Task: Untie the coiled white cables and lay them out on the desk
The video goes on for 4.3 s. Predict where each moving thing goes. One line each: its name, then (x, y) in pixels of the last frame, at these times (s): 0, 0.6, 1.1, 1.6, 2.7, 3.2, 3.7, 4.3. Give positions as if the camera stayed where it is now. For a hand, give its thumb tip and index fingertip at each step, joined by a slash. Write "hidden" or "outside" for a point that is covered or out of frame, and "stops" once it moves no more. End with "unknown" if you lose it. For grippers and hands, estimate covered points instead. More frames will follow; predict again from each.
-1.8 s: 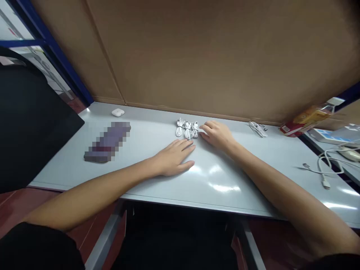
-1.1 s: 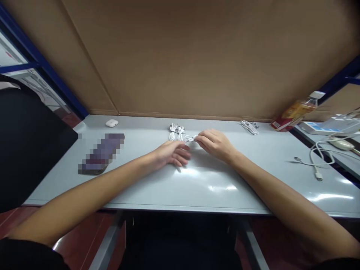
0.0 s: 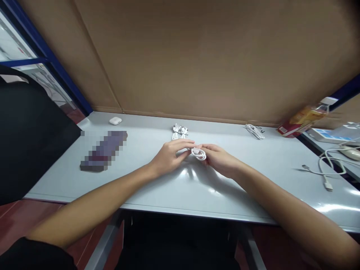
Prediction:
white USB cable: (198, 154) (191, 142) (197, 144) (193, 153) (194, 156) (196, 165) (215, 170) (234, 171)
left hand: (191, 151)/(199, 148) (193, 147)/(189, 157) (194, 150)/(199, 152) (193, 151)/(195, 156) (191, 157)/(195, 151) (193, 170)/(192, 166) (193, 168)/(196, 165) (186, 154)/(189, 144)
right hand: (196, 152)/(204, 159) (194, 151)/(196, 154) (198, 151)/(206, 157) (197, 149)/(205, 156) (227, 136)/(225, 139) (193, 179)/(191, 163) (222, 191)/(199, 159) (212, 168)/(224, 170)

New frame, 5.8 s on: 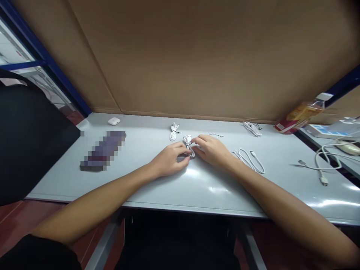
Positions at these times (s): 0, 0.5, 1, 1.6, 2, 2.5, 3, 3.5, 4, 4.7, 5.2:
white USB cable: (189, 146) (186, 144) (188, 153) (186, 147) (187, 154) (187, 150) (192, 163) (191, 164) (191, 164) (192, 165) (189, 161)
black twist tie: (190, 145) (189, 145) hidden hidden hidden hidden hidden (189, 144) (191, 147) (212, 140) (212, 140)
left hand: (189, 158)/(194, 157) (189, 145)/(188, 140) (187, 151)/(194, 154) (191, 152)/(191, 148) (185, 152)/(192, 157) (192, 155)/(190, 150) (191, 161)/(195, 154) (185, 146)/(187, 145) (188, 153)/(190, 149) (185, 162)/(192, 160) (189, 169)/(191, 158)
right hand: (194, 147)/(191, 145) (193, 145)/(191, 149) (191, 152)/(199, 157) (194, 150)/(194, 154) (191, 154)/(200, 157) (194, 149)/(194, 155) (195, 148)/(195, 152) (195, 143)/(196, 146) (197, 145)/(198, 149) (222, 140)/(222, 141) (190, 170)/(190, 159)

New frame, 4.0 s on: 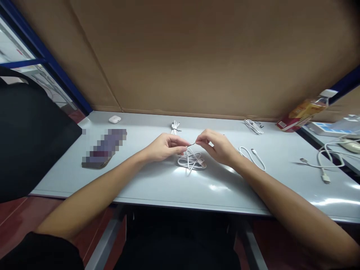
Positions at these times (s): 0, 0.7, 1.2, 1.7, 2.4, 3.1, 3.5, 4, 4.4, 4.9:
white USB cable: (191, 161) (193, 162) (189, 158) (194, 159) (207, 163) (227, 171) stops
white USB cable: (175, 127) (175, 127) (175, 127) (175, 127) (175, 127) (175, 129) (175, 129) (176, 136) (191, 149) (185, 148)
black twist tie: (192, 144) (213, 138) stops
black twist tie: (178, 130) (178, 130) (178, 130) (178, 130) (178, 130) (178, 130) (178, 130) (179, 136) (192, 151) (189, 150)
left hand: (189, 150)/(190, 147) (186, 160)/(193, 157) (190, 166)/(192, 156) (189, 163)/(194, 152) (177, 137)/(177, 138) (176, 140)/(175, 135) (177, 141)/(174, 137) (177, 145)/(173, 144) (191, 163)/(186, 162) (189, 152)/(186, 149)
right hand: (197, 142)/(198, 147) (222, 138)/(222, 139) (191, 167)/(191, 157) (202, 170)/(195, 154) (198, 154)/(208, 156) (208, 157)/(207, 155) (198, 155)/(199, 157) (198, 157)/(198, 160) (197, 153)/(195, 157) (189, 150)/(191, 156)

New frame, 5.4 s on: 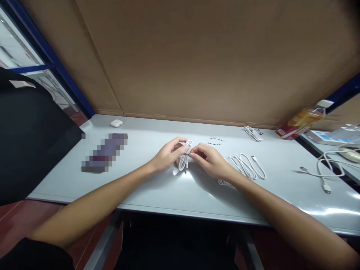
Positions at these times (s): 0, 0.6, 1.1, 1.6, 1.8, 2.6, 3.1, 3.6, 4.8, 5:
white USB cable: (224, 181) (224, 181) (224, 181) (224, 181) (224, 181) (224, 181) (224, 181) (224, 181) (229, 180) (241, 181)
white USB cable: (184, 157) (191, 157) (205, 169) (205, 166) (205, 166) (205, 166) (205, 166) (205, 166) (227, 175) (230, 176)
black twist tie: (187, 154) (195, 145) (194, 143) (192, 142) (192, 148) (192, 158) (212, 136) (211, 139) stops
left hand: (190, 147)/(190, 145) (187, 163)/(190, 168) (196, 178)/(208, 173) (188, 143)/(189, 150) (192, 154)/(188, 158) (189, 162)/(184, 167) (189, 155)/(188, 152) (187, 157)/(187, 155) (184, 154)/(186, 148) (184, 154)/(185, 148)
right hand: (191, 153)/(192, 159) (198, 146)/(201, 153) (198, 146)/(199, 148) (199, 146)/(198, 149) (198, 147)/(197, 152) (198, 159)/(199, 167) (214, 137)/(215, 140) (214, 142)/(215, 145) (212, 163)/(189, 148) (224, 162)/(199, 146)

